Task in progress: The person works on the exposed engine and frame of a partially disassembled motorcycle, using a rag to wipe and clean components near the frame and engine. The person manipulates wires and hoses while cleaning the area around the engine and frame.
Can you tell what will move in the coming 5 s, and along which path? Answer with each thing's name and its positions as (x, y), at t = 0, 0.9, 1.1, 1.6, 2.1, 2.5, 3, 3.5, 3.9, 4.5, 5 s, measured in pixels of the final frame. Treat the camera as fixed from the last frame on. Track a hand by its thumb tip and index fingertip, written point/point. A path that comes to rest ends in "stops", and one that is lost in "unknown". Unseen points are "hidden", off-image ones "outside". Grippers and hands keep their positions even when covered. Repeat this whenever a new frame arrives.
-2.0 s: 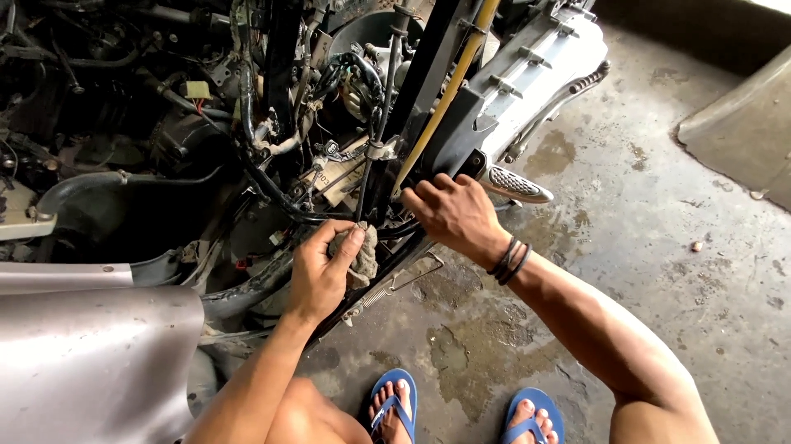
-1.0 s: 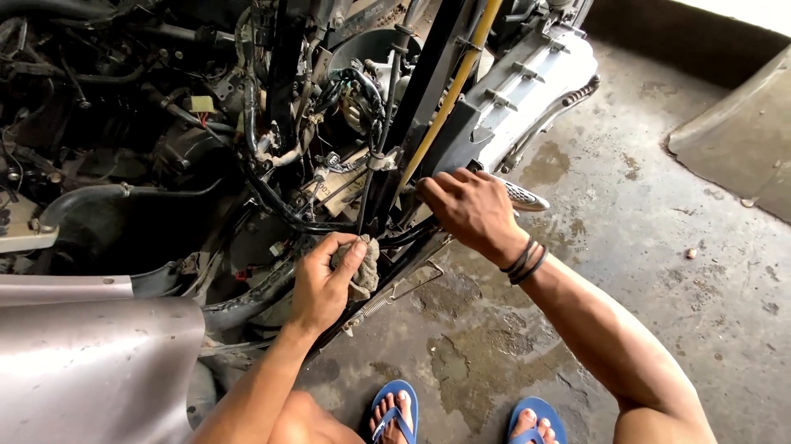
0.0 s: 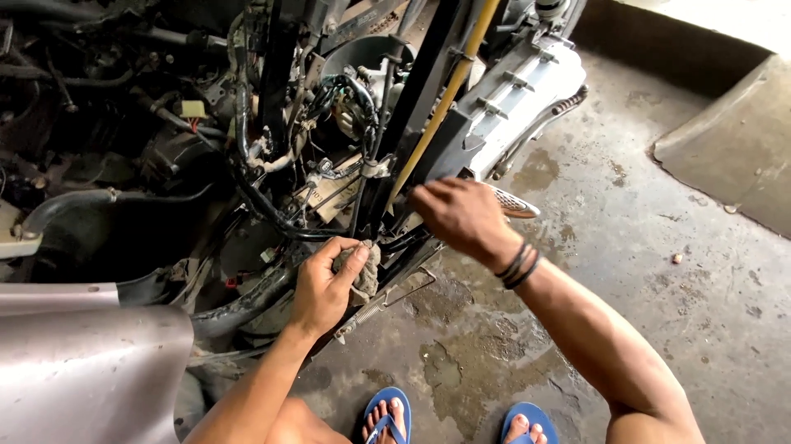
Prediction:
small thin cleaning brush: hidden hidden hidden hidden hidden hidden (412, 187) (465, 107) (475, 87) (469, 96) (479, 82)
right hand: (422, 194)/(432, 198) (413, 195)/(426, 201) (416, 192)/(426, 194) (407, 208)/(419, 211) (420, 192)/(432, 194) (416, 201)/(423, 202) (423, 194)/(432, 195) (475, 115)/(481, 112) (487, 94)/(486, 84) (478, 103)/(473, 97) (496, 80)/(479, 87)

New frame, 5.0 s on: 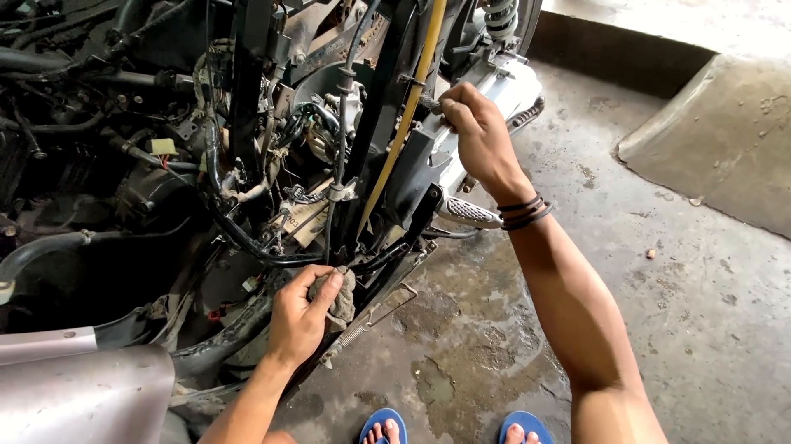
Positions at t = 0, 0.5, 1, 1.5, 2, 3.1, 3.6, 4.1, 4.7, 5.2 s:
small thin cleaning brush: (434, 106) (427, 112) (430, 113) (430, 109) (423, 119) (407, 157) (395, 176) hidden hidden hidden
right hand: (449, 102)/(434, 111) (446, 99)/(437, 113) (445, 106)/(439, 118) (439, 115)/(432, 115) (433, 125)/(427, 122) (419, 150)/(417, 157) (410, 172)/(408, 173) (391, 204)/(398, 204) (388, 202)/(395, 192) (514, 105)/(508, 109)

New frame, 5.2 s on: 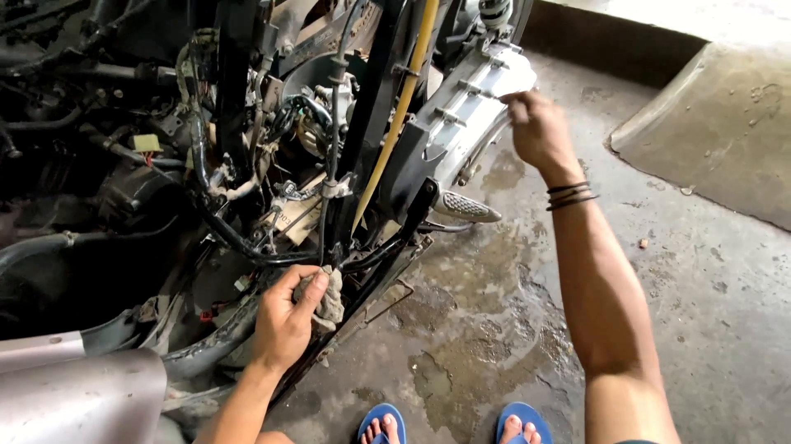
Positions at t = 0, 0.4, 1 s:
dirty grey rag: (328, 298) (339, 300) (344, 301)
right hand: (509, 97)/(503, 101) (461, 100)/(459, 91) (458, 140)/(433, 134)

